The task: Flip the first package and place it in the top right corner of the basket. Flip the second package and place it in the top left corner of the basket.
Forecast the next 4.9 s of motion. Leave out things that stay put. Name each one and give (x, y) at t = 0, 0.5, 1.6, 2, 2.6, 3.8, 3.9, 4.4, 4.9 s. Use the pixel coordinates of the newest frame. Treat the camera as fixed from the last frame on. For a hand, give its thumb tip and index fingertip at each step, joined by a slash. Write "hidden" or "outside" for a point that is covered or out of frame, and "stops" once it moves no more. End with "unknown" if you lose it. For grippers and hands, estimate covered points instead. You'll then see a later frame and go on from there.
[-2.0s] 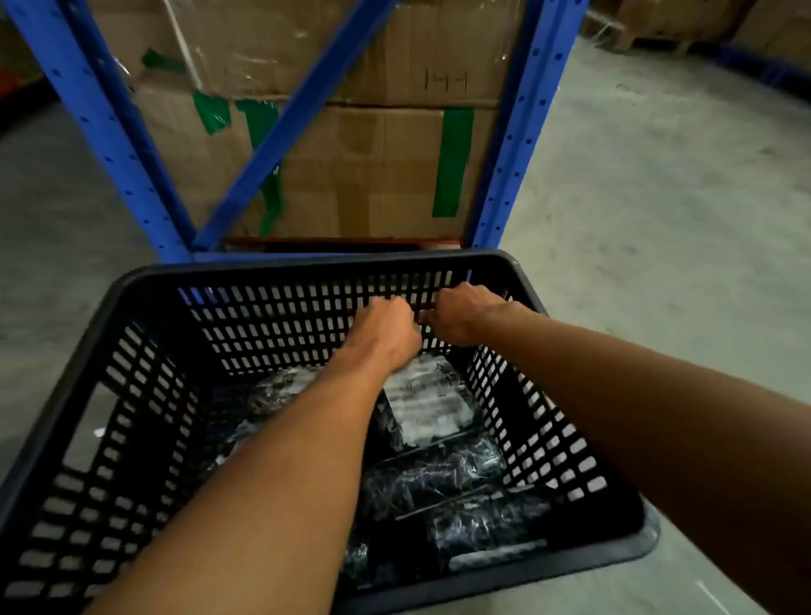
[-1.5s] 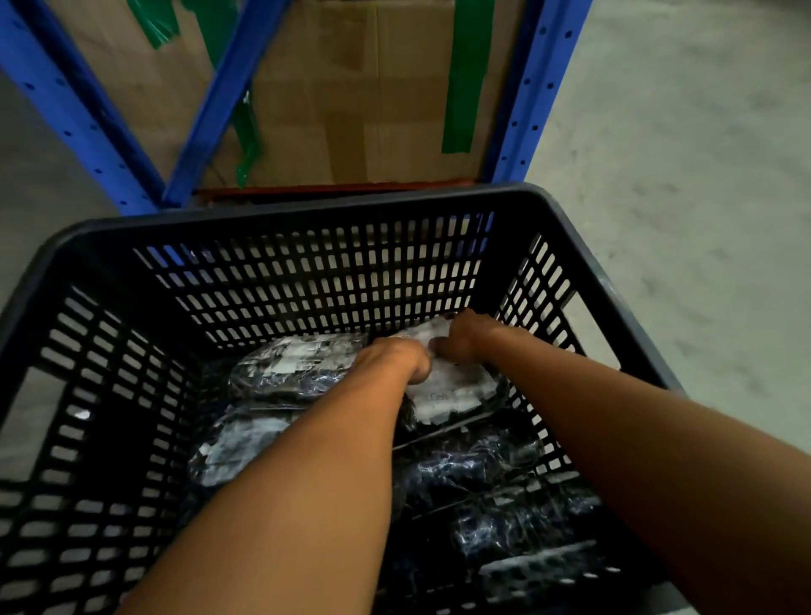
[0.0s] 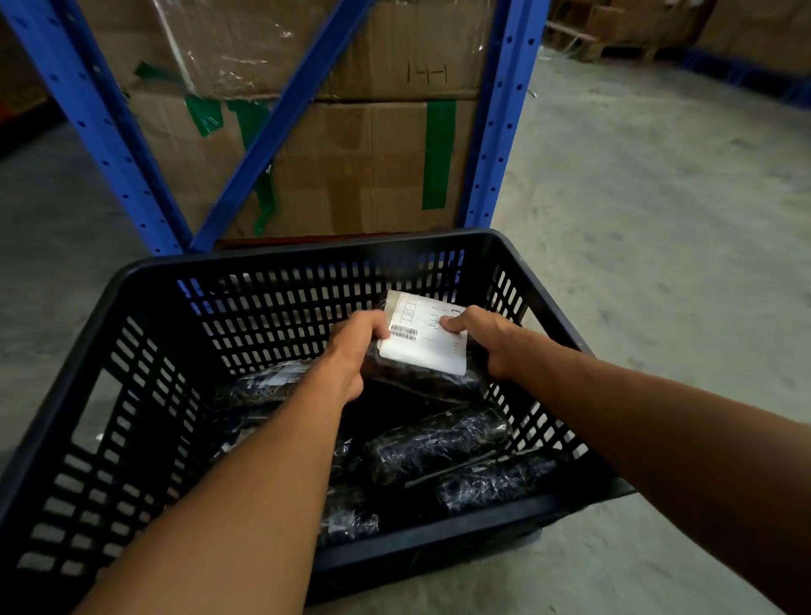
black plastic-wrapped package with white label: (424, 340) (419, 320) (418, 349) (418, 376) (425, 385) (416, 389) stops
black plastic-wrapped package with white label: (266, 384) (266, 384) (266, 384) (266, 384) (266, 384) (302, 380) (303, 365) (296, 250) (317, 258)
left hand: (389, 340)/(397, 335) (396, 336)/(389, 333) (414, 366)/(388, 357) (414, 398)/(398, 386) (414, 400)/(392, 391) (261, 410)/(283, 373) (265, 399)/(277, 363) (228, 208)/(273, 231) (292, 233)/(281, 241)
right hand: (438, 328)/(443, 334) (437, 319)/(448, 300) (419, 349)/(449, 344) (428, 398)/(444, 375) (431, 403)/(455, 374) (348, 374)/(333, 356) (364, 349)/(351, 344) (356, 165)/(347, 211) (360, 259)/(360, 204)

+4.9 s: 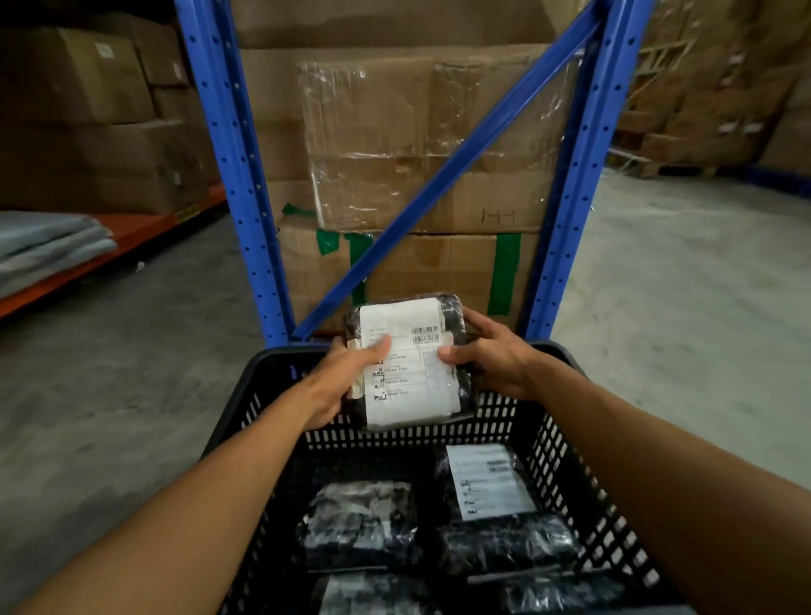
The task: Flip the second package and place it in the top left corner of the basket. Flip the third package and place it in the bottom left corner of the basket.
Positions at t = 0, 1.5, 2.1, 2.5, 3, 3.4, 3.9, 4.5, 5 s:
black plastic-wrapped package with white label: (409, 361) (492, 466) (492, 488) (492, 488) (492, 488) (492, 488) (492, 488) (492, 488) hidden
black plastic-wrapped package with white label: (361, 522) (361, 522) (350, 523) (364, 466) (375, 415) (420, 414) (506, 441) (505, 454) (510, 470)
left hand: (388, 338)/(374, 340) (468, 483)/(438, 447) (332, 502)/(310, 504) (346, 437)/(343, 451) (330, 361)/(324, 383) (388, 407)/(384, 408) (472, 445)/(433, 371) (469, 471)/(450, 420) (474, 482)/(450, 430)
right hand: (440, 363)/(441, 316) (499, 473)/(514, 453) (372, 493)/(383, 507) (388, 431)/(405, 451) (424, 386)/(419, 400) (450, 387)/(454, 406) (512, 447)/(523, 431) (506, 469)/(521, 453) (515, 479)/(529, 462)

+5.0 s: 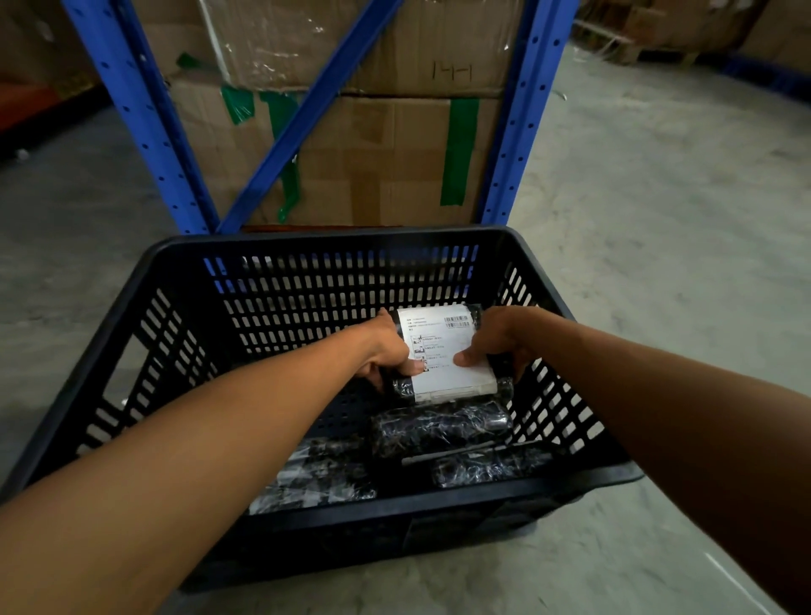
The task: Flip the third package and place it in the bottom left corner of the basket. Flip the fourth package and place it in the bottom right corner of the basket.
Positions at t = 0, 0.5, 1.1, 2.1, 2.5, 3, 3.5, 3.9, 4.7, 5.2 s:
black plastic-wrapped package with white label: (317, 477) (317, 477) (317, 477) (291, 408) (275, 333) (272, 236) (258, 271) (280, 329) (292, 401) (292, 410)
left hand: (416, 373)/(394, 325) (413, 372)/(402, 334) (316, 398)/(294, 374) (271, 379)/(258, 400) (263, 306)/(252, 330) (204, 204)/(262, 279) (225, 270)/(216, 218) (252, 335)/(266, 313) (280, 413)/(264, 391) (283, 420)/(259, 403)
right hand: (457, 368)/(474, 352) (457, 367)/(472, 342) (333, 360)/(340, 356) (305, 377)/(321, 380) (321, 312)/(322, 316) (345, 269)/(350, 206) (330, 232)/(329, 232) (325, 327)/(341, 292) (305, 410)/(325, 393) (302, 412)/(326, 390)

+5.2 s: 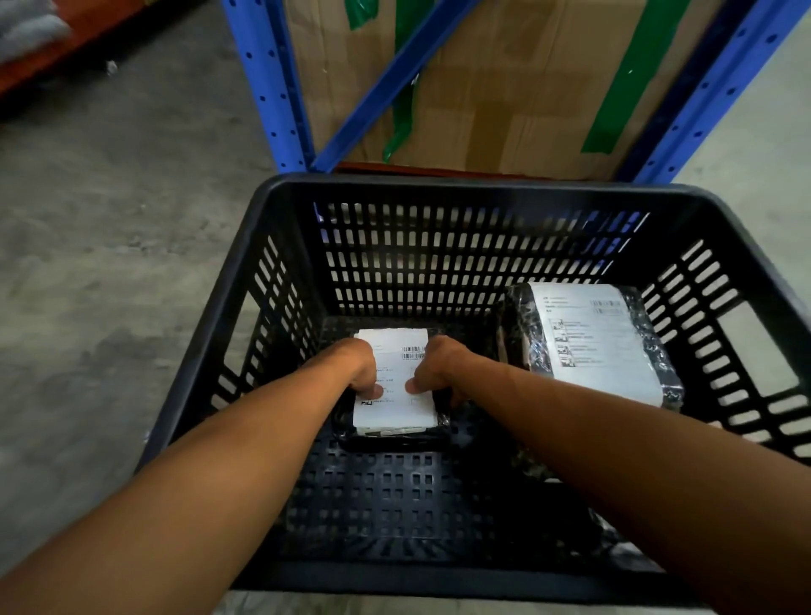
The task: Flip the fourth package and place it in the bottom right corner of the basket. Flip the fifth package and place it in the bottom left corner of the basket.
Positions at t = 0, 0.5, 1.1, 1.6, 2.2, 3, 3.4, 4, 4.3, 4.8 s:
black plastic-wrapped package with white label: (394, 383) (413, 468) stops
black plastic-wrapped package with white label: (532, 464) (532, 464) (622, 465) (529, 317) (483, 261) (386, 332) (394, 365) (399, 370) (400, 436) (400, 436)
black plastic-wrapped package with white label: (623, 545) (623, 545) (623, 545) (623, 545) (623, 545) (623, 545) (623, 545) (623, 545) (623, 545) (661, 492)
left hand: (381, 390)/(353, 366) (458, 353)/(448, 355) (550, 483)/(534, 434) (486, 190)/(489, 231) (430, 296)/(423, 200) (361, 371)/(313, 264) (370, 391)/(328, 298) (382, 368)/(348, 277) (487, 417)/(489, 398) (558, 469)/(592, 466)
right hand: (404, 386)/(425, 361) (538, 348)/(536, 355) (699, 485)/(722, 446) (618, 254)/(587, 276) (519, 270)/(525, 220) (414, 362)/(430, 275) (417, 388)/(455, 306) (419, 376)/(438, 367) (639, 404)/(635, 410) (725, 487)/(666, 468)

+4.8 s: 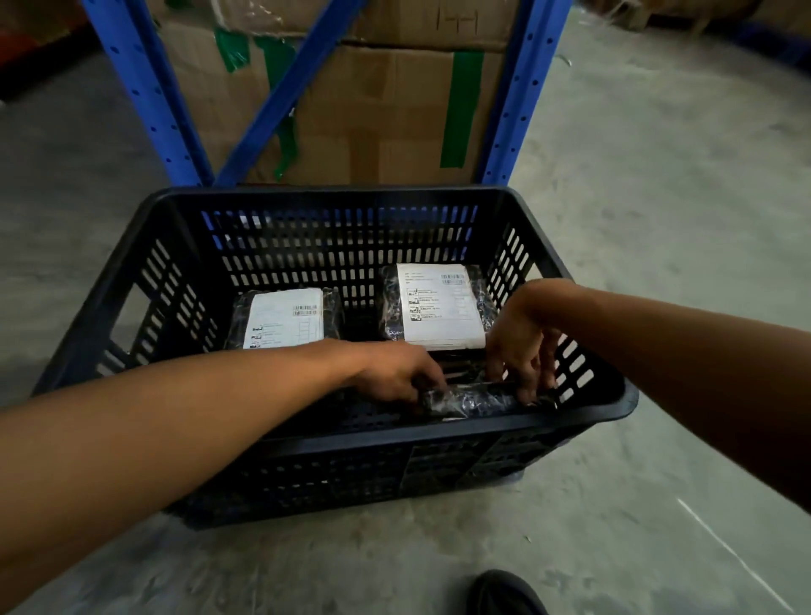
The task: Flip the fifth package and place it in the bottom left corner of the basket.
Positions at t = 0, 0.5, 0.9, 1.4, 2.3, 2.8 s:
black plastic-wrapped package with white label: (482, 401) (352, 286) (331, 276) (275, 288) (277, 318) (280, 314)
left hand: (415, 401)/(445, 398) (305, 257)/(330, 259) (290, 226)/(310, 253) (259, 287)/(262, 294) (280, 319)/(268, 308) (283, 315)/(264, 306)
right hand: (531, 393)/(503, 394) (401, 195)/(391, 242) (354, 247)/(365, 261) (282, 281)/(313, 280) (287, 328)/(307, 327) (288, 321)/(311, 323)

